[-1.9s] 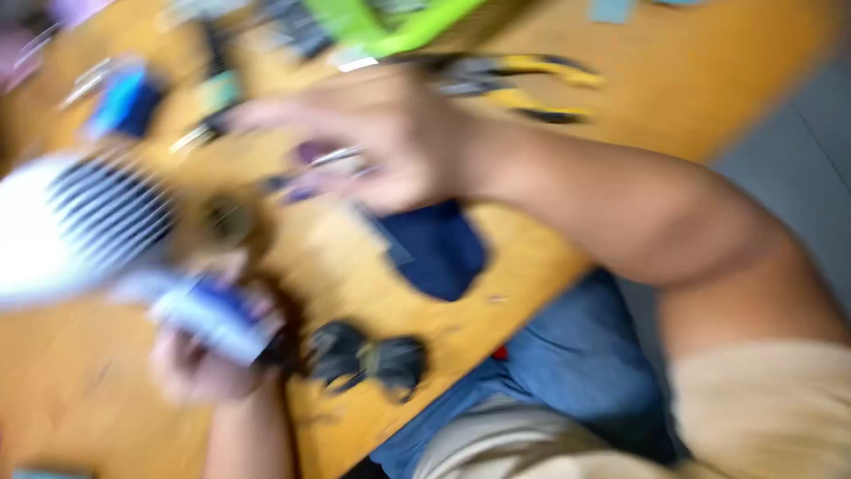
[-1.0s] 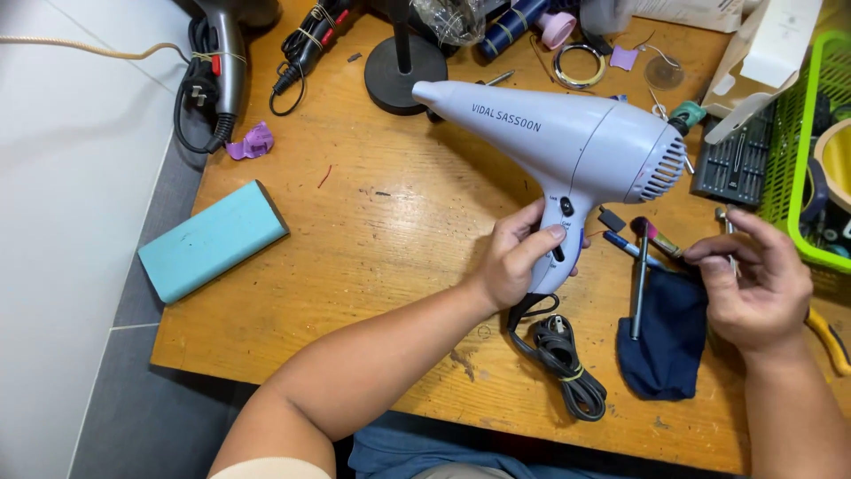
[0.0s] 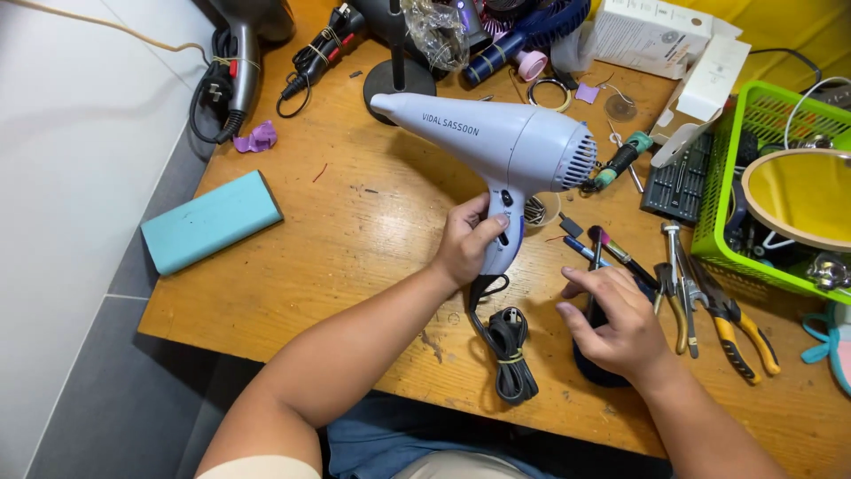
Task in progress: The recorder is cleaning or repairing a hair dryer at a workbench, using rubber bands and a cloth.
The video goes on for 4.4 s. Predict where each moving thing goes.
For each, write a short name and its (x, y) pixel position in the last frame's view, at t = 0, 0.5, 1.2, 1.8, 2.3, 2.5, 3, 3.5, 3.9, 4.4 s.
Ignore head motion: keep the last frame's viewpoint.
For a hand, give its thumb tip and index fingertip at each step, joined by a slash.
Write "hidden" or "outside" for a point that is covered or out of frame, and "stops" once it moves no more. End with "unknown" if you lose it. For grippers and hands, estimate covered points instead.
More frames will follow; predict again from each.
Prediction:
lavender hair dryer with bundled black cord: (503, 149) (424, 155) (415, 146) (433, 136) (441, 150) (439, 157) (450, 173) stops
left hand: (510, 219)/(509, 222) (476, 214)/(467, 204) (458, 195)/(453, 190) (488, 220)/(476, 189) (509, 237)/(487, 219) (513, 244)/(493, 225) (517, 248)/(519, 235) (501, 253)/(511, 219) (486, 241)/(505, 225) (503, 254)/(507, 231)
right hand: (563, 301)/(564, 271) (501, 410)/(493, 351) (532, 344)/(528, 307) (566, 333)/(592, 282) (574, 296)/(572, 260) (569, 276)/(569, 250) (584, 271)/(585, 249) (595, 283)/(594, 255) (551, 293)/(551, 264) (553, 293)/(548, 268)

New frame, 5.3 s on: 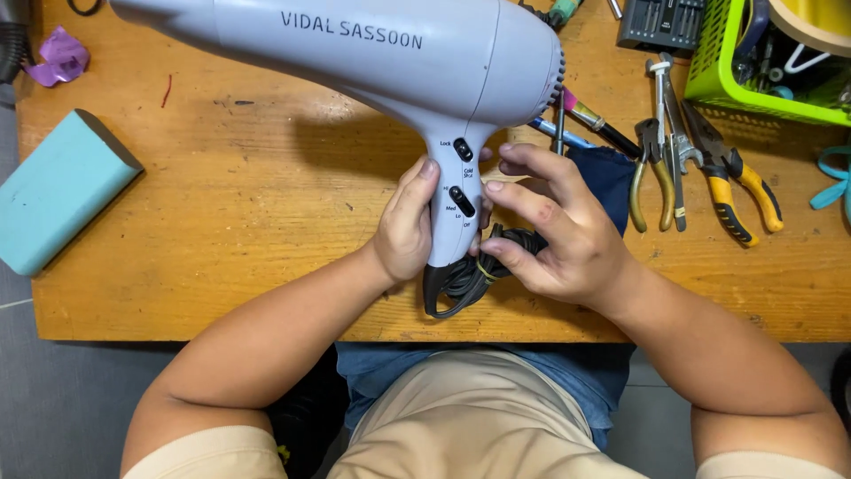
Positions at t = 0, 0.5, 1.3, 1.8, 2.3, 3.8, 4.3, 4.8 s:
lavender hair dryer with bundled black cord: (423, 73) (440, 75) (455, 72) (460, 74) (452, 65) (456, 67) (447, 60) (424, 60)
left hand: (433, 165)/(483, 155) (446, 167)/(486, 175) (459, 167)/(487, 189) (459, 170)/(487, 193) (450, 164)/(482, 188) (444, 166)/(482, 175) (441, 166)/(476, 181) (461, 170)/(482, 156)
right hand: (490, 237)/(490, 184) (484, 226)/(472, 185) (483, 204)/(475, 186) (482, 202)/(477, 189) (486, 197)/(474, 187) (487, 211)/(485, 174) (491, 204)/(480, 150) (628, 291)/(632, 244)

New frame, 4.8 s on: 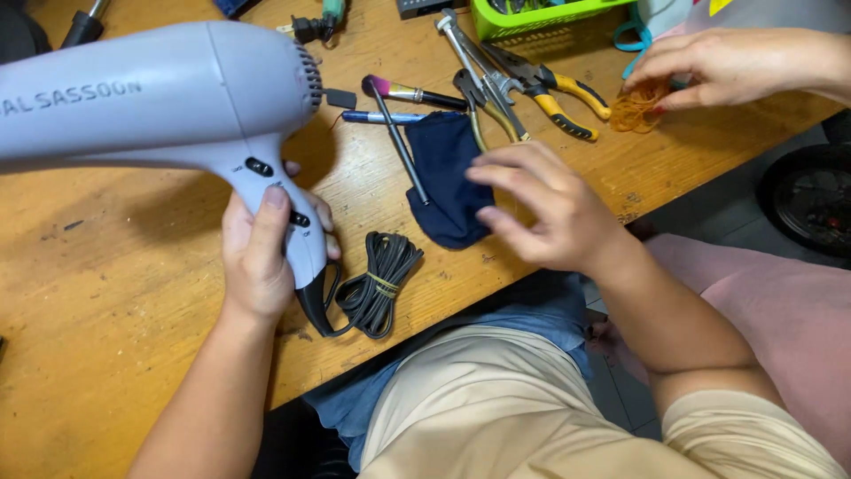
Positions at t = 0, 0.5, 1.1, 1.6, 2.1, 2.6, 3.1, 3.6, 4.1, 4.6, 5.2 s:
lavender hair dryer with bundled black cord: (179, 109) (180, 105) (172, 108) (173, 124) (159, 120) (189, 104) (214, 109) (198, 109) (256, 123) (306, 136) (309, 139)
thin yellow rubber band: hidden hidden hidden hidden hidden (344, 165) (359, 172) (369, 177) hidden hidden hidden
left hand: (279, 191)/(301, 168) (280, 187)/(296, 169) (283, 188)/(291, 170) (271, 186)/(287, 183) (273, 166)/(281, 153) (319, 188)/(319, 171) (342, 203)/(350, 182) (329, 202)/(340, 169) (363, 219)/(364, 201) (401, 238)/(393, 230) (404, 237)/(391, 245)
right hand: (481, 223)/(461, 183) (644, 139)/(655, 131) (600, 115)/(625, 114) (639, 95)/(641, 99) (432, 164)/(425, 165) (370, 166)/(356, 139) (358, 159)/(348, 128) (388, 159)/(387, 147) (373, 180)/(359, 165) (345, 192)/(353, 198) (351, 190)/(355, 194)

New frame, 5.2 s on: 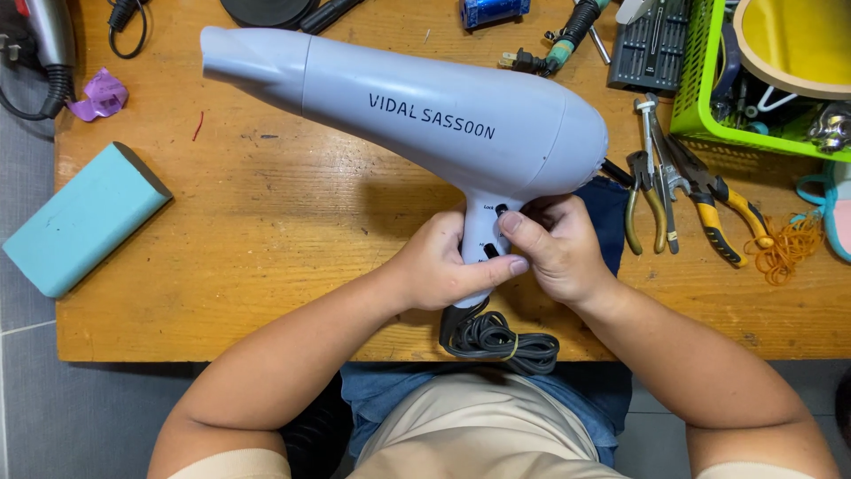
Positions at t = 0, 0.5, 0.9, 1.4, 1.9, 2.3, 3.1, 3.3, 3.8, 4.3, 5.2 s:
lavender hair dryer with bundled black cord: (481, 144) (466, 121) (472, 117) (471, 122) (479, 126) (482, 129) (473, 126) (471, 126) (317, 54) (202, 60) (369, 118)
left hand: (516, 265)/(498, 265) (512, 238)/(501, 228) (516, 229)/(502, 215) (511, 243)/(498, 235) (514, 244)/(499, 245) (516, 238)/(498, 238) (512, 238)/(499, 241) (510, 234)/(501, 238) (432, 152)/(432, 125) (310, 130)/(335, 84) (484, 204)/(472, 170)
right hand: (499, 205)/(497, 208) (496, 186)/(497, 206) (495, 173)/(500, 204) (492, 181)/(506, 215) (499, 188)/(504, 211) (500, 191)/(488, 189) (500, 189)/(509, 220) (500, 188)/(508, 216) (467, 314)/(474, 263) (495, 325)/(482, 233) (494, 223)/(550, 168)

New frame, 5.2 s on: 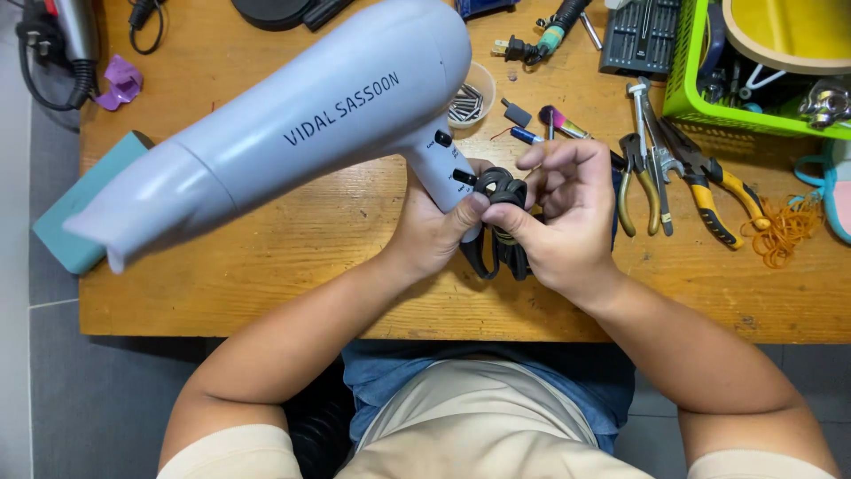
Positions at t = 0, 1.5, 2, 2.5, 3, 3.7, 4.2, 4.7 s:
lavender hair dryer with bundled black cord: (372, 113) (322, 193) (335, 183) (325, 178) (305, 192) (329, 233) (331, 238) (334, 281)
thin yellow rubber band: (531, 173) hidden hidden hidden hidden (494, 208) (490, 229) (456, 212)
left hand: (478, 193)/(470, 162) (429, 207)/(444, 211) (477, 210)/(516, 175) (479, 165)/(493, 137) (423, 170)/(427, 160) (466, 193)/(464, 192) (465, 199)/(469, 193) (442, 183)/(428, 119)
right hand: (487, 211)/(541, 159) (477, 248)/(490, 188) (488, 237)/(492, 169) (484, 228)/(506, 182) (558, 157)/(547, 122) (474, 243)/(510, 131) (479, 248)/(490, 139) (460, 271)/(467, 250)

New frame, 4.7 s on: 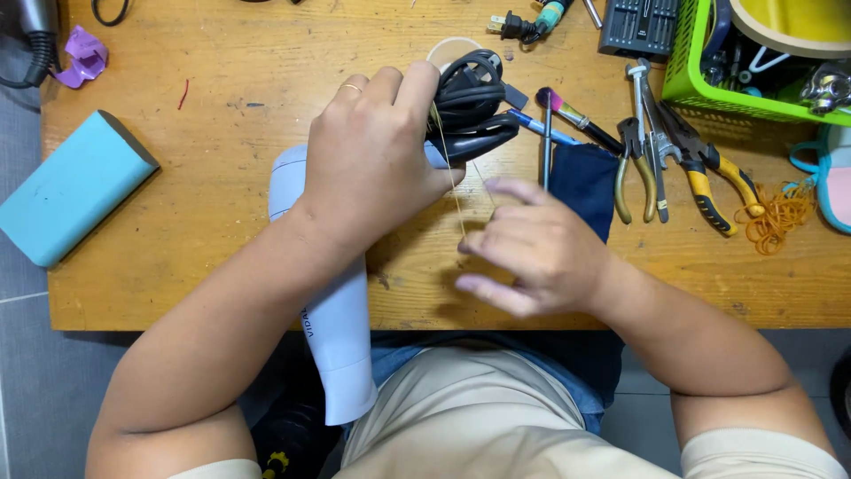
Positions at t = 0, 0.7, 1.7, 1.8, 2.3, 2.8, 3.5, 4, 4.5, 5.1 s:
lavender hair dryer with bundled black cord: (326, 277) (342, 279) (388, 269) (396, 269) (401, 284) (380, 263) (377, 270) (373, 261) (373, 253) (374, 277)
thin yellow rubber band: (457, 200) (465, 186) (494, 155) (491, 140) (471, 158) (459, 130) (467, 159) (462, 149) (487, 173) (464, 207)
left hand: (440, 167)/(426, 95) (441, 209)/(449, 143) (483, 191)/(473, 86) (478, 194)/(468, 96) (483, 204)/(473, 103) (470, 169)/(445, 77) (468, 194)/(461, 93) (463, 168)/(454, 94) (454, 164)/(446, 68) (466, 242)/(490, 133)
right hand: (463, 264)/(470, 240) (481, 198)/(477, 206) (494, 198)/(518, 197) (495, 193)/(511, 186) (485, 276)/(460, 189) (513, 171)/(510, 188) (496, 193)/(490, 171) (501, 226)/(524, 225) (545, 260)/(557, 262) (532, 167)/(556, 189)

